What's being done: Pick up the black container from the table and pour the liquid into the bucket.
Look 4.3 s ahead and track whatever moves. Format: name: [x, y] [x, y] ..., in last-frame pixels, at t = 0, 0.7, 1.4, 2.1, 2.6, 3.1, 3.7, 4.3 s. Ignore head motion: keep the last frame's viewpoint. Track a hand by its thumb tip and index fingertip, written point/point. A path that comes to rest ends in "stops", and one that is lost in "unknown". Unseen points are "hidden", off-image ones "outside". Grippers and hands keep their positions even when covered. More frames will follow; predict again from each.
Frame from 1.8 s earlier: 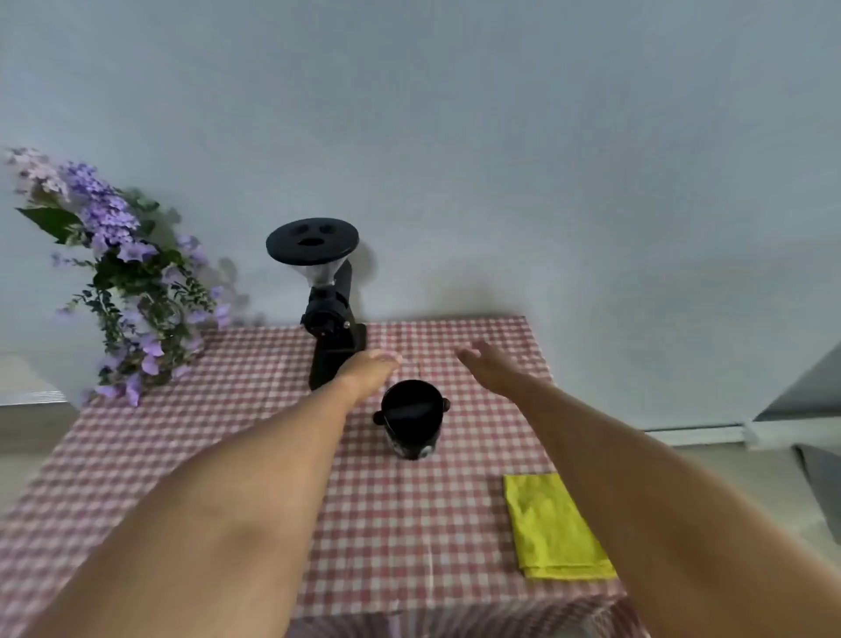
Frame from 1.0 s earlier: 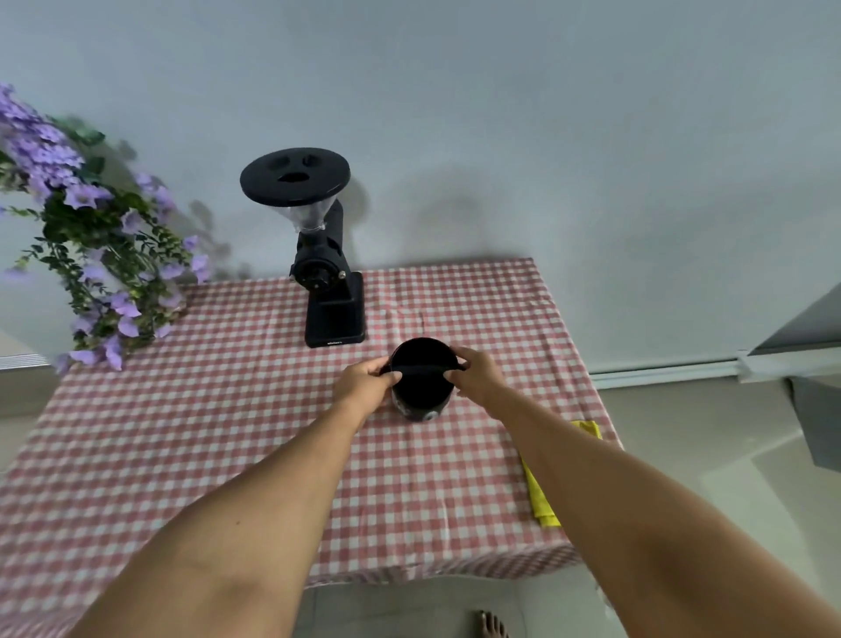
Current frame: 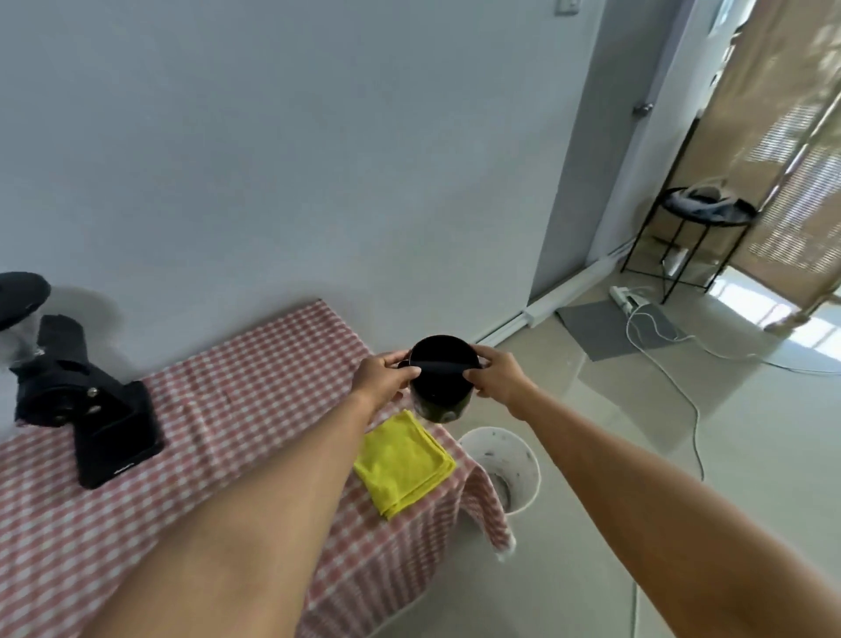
black round container: [442, 376] [569, 372] [551, 356] [529, 399] [508, 437] [498, 445] [495, 440] [512, 427]
left hand: [417, 373]/[409, 354] [541, 364]/[532, 360] [538, 339]/[532, 359] [523, 402]/[515, 394] [513, 440]/[495, 428] [509, 464]/[495, 439] [501, 469]/[501, 439] [504, 425]/[496, 429]
right hand: [471, 375]/[465, 351] [594, 373]/[576, 357] [572, 355]/[555, 342] [544, 409]/[530, 397] [530, 444]/[523, 439] [536, 471]/[532, 448] [540, 472]/[532, 448] [529, 424]/[528, 421]

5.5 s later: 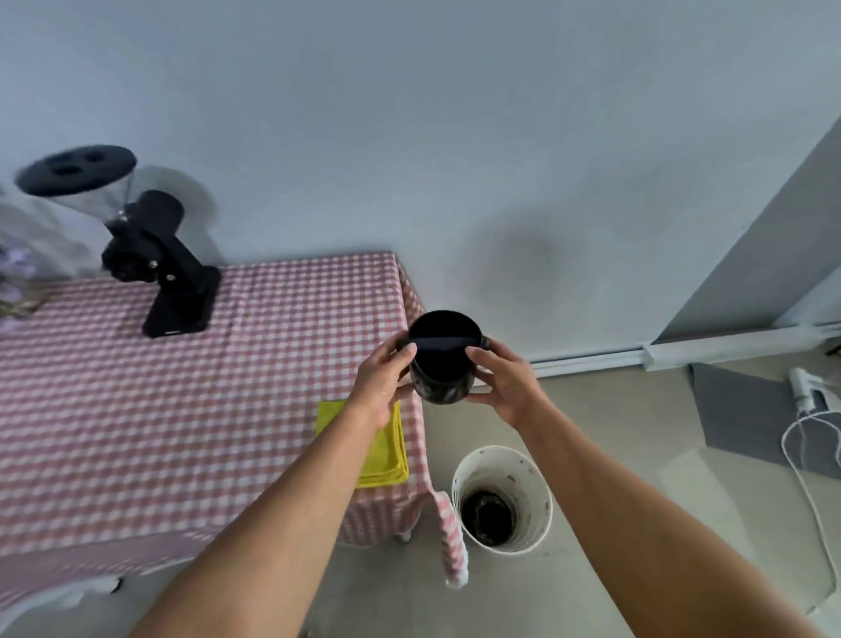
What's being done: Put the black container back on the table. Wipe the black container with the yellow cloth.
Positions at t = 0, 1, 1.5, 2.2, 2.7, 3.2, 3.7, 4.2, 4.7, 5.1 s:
black round container: [444, 355] [236, 370] [251, 376] [271, 363] [270, 363] [270, 365] [269, 362] [274, 361] [257, 356] [243, 362]
yellow cloth: [372, 445] [372, 445] [372, 445] [372, 445] [372, 445] [372, 445] [358, 443] [325, 357] [285, 356] [281, 353]
left hand: [415, 349]/[415, 334] [214, 363]/[214, 331] [242, 372]/[253, 353] [263, 340]/[263, 342] [261, 335]/[252, 339] [262, 352]/[258, 336] [257, 357]/[254, 338] [259, 356]/[260, 335] [253, 361]/[249, 338] [245, 366]/[244, 341]
right hand: [465, 355]/[465, 342] [251, 360]/[258, 342] [247, 368]/[273, 337] [273, 378]/[306, 343] [279, 388]/[313, 348] [347, 424]/[398, 391] [361, 422]/[375, 411] [320, 335]/[317, 339] [263, 353]/[282, 330] [254, 352]/[259, 330]

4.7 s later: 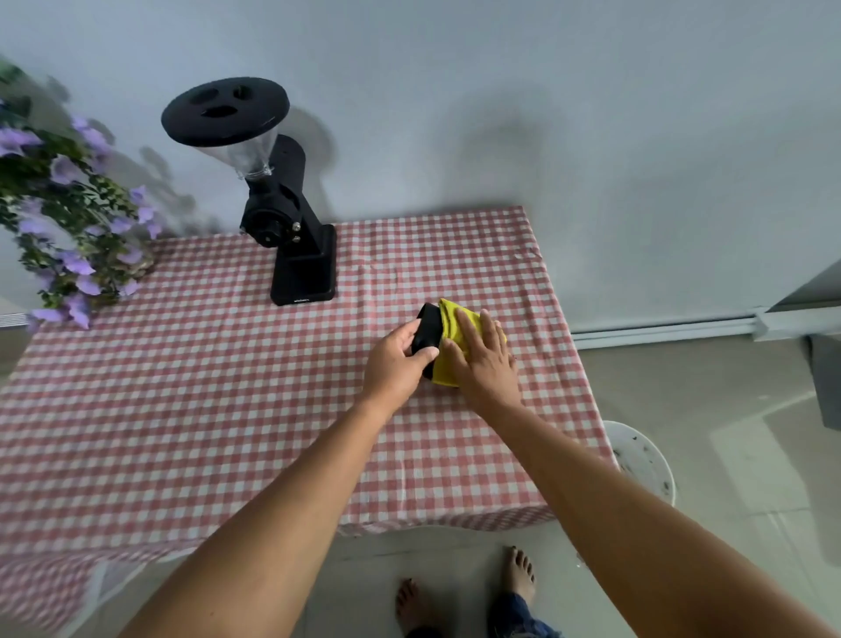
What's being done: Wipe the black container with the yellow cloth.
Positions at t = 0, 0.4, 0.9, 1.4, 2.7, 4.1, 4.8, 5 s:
black round container: [432, 339] [416, 346] [439, 345] [436, 333] [417, 333] [423, 350] [419, 343] [420, 340]
yellow cloth: [459, 339] [455, 336] [459, 340] [457, 340] [448, 337] [443, 365] [444, 352] [443, 360]
left hand: [433, 347]/[417, 317] [422, 351]/[411, 320] [423, 356]/[410, 325] [424, 350]/[409, 317] [407, 354]/[409, 338] [406, 328]/[398, 328] [408, 339]/[407, 334] [400, 339]/[393, 333]
right hand: [448, 339]/[458, 310] [440, 338]/[434, 311] [471, 314]/[464, 312] [467, 318]/[463, 302] [440, 328]/[435, 307] [456, 338]/[452, 327] [438, 328]/[435, 314] [450, 329]/[449, 318]

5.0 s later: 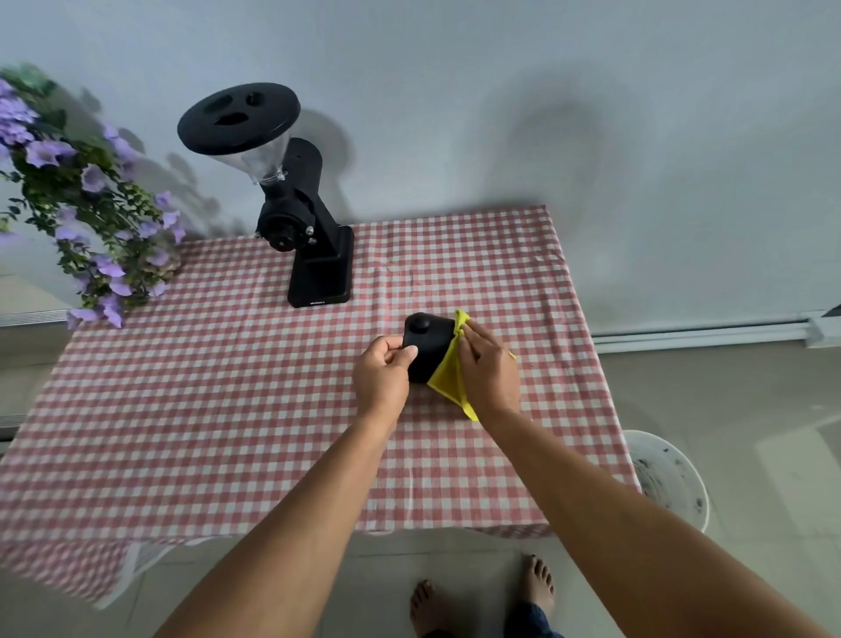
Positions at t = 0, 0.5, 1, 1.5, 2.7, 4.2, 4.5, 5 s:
black round container: [430, 347] [421, 341] [421, 340] [425, 343] [409, 340] [420, 354] [431, 356] [434, 350]
yellow cloth: [455, 367] [460, 361] [457, 354] [459, 354] [448, 339] [459, 351] [472, 372] [472, 353]
left hand: [409, 346]/[403, 339] [411, 360]/[416, 352] [405, 362]/[413, 354] [412, 358]/[407, 345] [417, 359]/[411, 338] [408, 360]/[402, 335] [411, 360]/[403, 334] [421, 344]/[414, 321]
right hand: [461, 336]/[461, 324] [445, 340]/[440, 330] [460, 326]/[447, 319] [461, 325]/[451, 315] [437, 336]/[436, 312] [444, 325]/[435, 317] [475, 324]/[464, 348] [452, 347]/[444, 326]

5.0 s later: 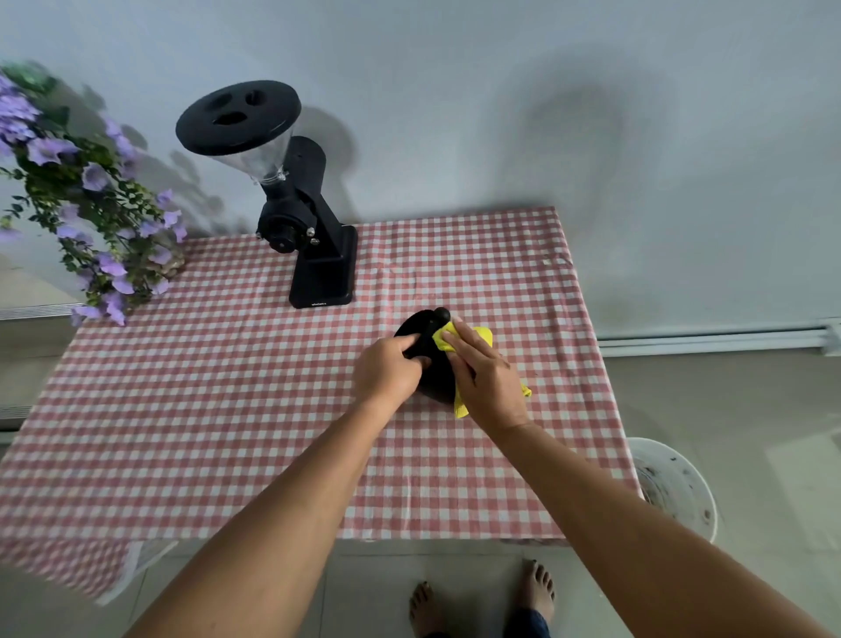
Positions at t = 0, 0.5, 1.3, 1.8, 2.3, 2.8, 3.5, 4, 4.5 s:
black round container: [435, 357] [431, 368] [426, 383] [413, 391] [405, 389] [427, 377] [430, 370] [429, 369] [421, 355]
yellow cloth: [473, 362] [486, 380] [482, 394] [476, 390] [467, 375] [488, 381] [467, 377] [470, 382] [454, 392]
left hand: [421, 350]/[416, 326] [411, 372]/[409, 343] [406, 378]/[407, 349] [407, 368]/[407, 365] [398, 371]/[391, 351] [422, 331]/[416, 360] [431, 315]/[413, 331] [399, 332]/[415, 324] [384, 344]/[388, 340]
right hand: [453, 354]/[445, 332] [462, 340]/[447, 348] [469, 369]/[456, 369] [422, 345]/[409, 347] [410, 349]/[400, 336] [486, 328]/[480, 339] [466, 341]/[447, 325] [457, 344]/[461, 355] [468, 353]/[466, 361]

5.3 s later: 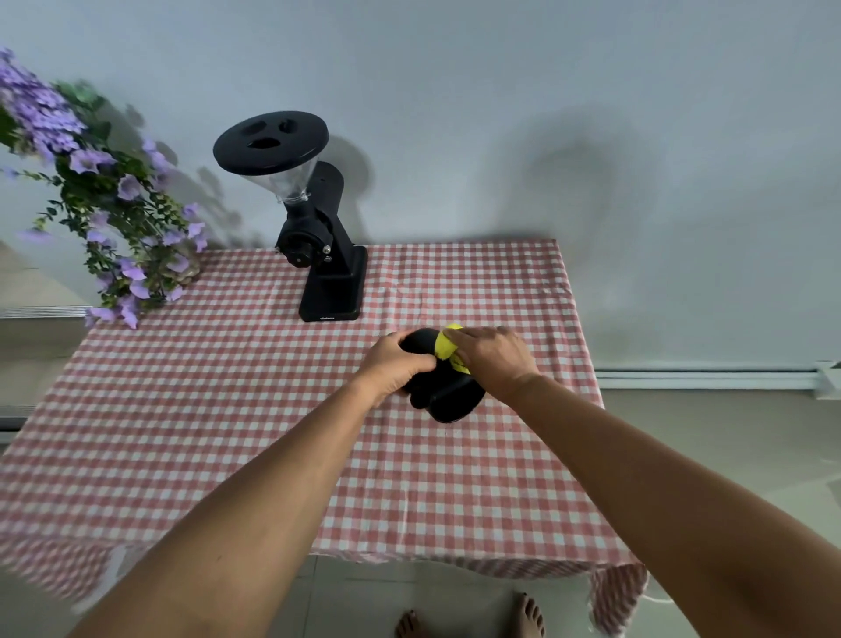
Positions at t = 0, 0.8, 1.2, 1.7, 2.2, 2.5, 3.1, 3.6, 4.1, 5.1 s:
black round container: [443, 378] [445, 362] [432, 341] [439, 357] [434, 360] [427, 372] stops
yellow cloth: [452, 349] [478, 343] [468, 369] [483, 366] [481, 364] [455, 357] [460, 367] [471, 374] [479, 384] [465, 381]
left hand: [436, 364]/[428, 340] [428, 360]/[424, 355] [421, 347]/[414, 335] [443, 324]/[430, 339] [427, 333]/[418, 344] [424, 329]/[421, 354] [429, 331]/[421, 354] [437, 329]/[424, 348] [437, 339]/[430, 349] [434, 329]/[424, 353]
right hand: [462, 365]/[449, 341] [486, 325]/[476, 321] [480, 343]/[479, 363] [480, 332]/[482, 348] [484, 337]/[483, 354] [456, 360]/[447, 342] [459, 357]/[455, 343] [470, 368]/[468, 352] [469, 369]/[449, 357] [470, 365]/[459, 352]

